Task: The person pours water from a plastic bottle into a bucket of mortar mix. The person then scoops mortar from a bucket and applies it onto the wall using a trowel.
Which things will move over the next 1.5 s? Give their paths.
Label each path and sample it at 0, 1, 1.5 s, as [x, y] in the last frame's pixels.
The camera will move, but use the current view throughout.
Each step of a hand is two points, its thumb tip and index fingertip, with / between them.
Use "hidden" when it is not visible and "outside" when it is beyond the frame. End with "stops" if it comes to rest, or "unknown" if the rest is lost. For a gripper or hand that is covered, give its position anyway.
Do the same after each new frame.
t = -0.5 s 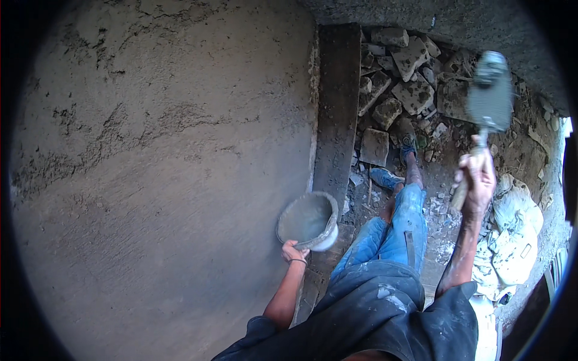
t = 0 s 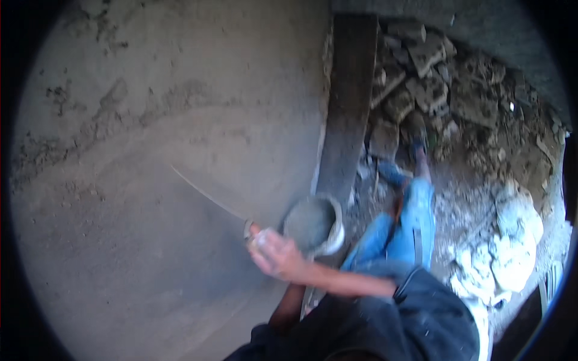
grey mortar bucket: [313, 225] [350, 174] [367, 178]
wooden-handled trowel: [230, 212] [370, 177] [386, 181]
left hand: [292, 252]/[293, 248] [324, 207]/[327, 204] [341, 200]/[346, 196]
right hand: [259, 244]/[258, 226] [408, 261]/[415, 240] [453, 276]/[465, 270]

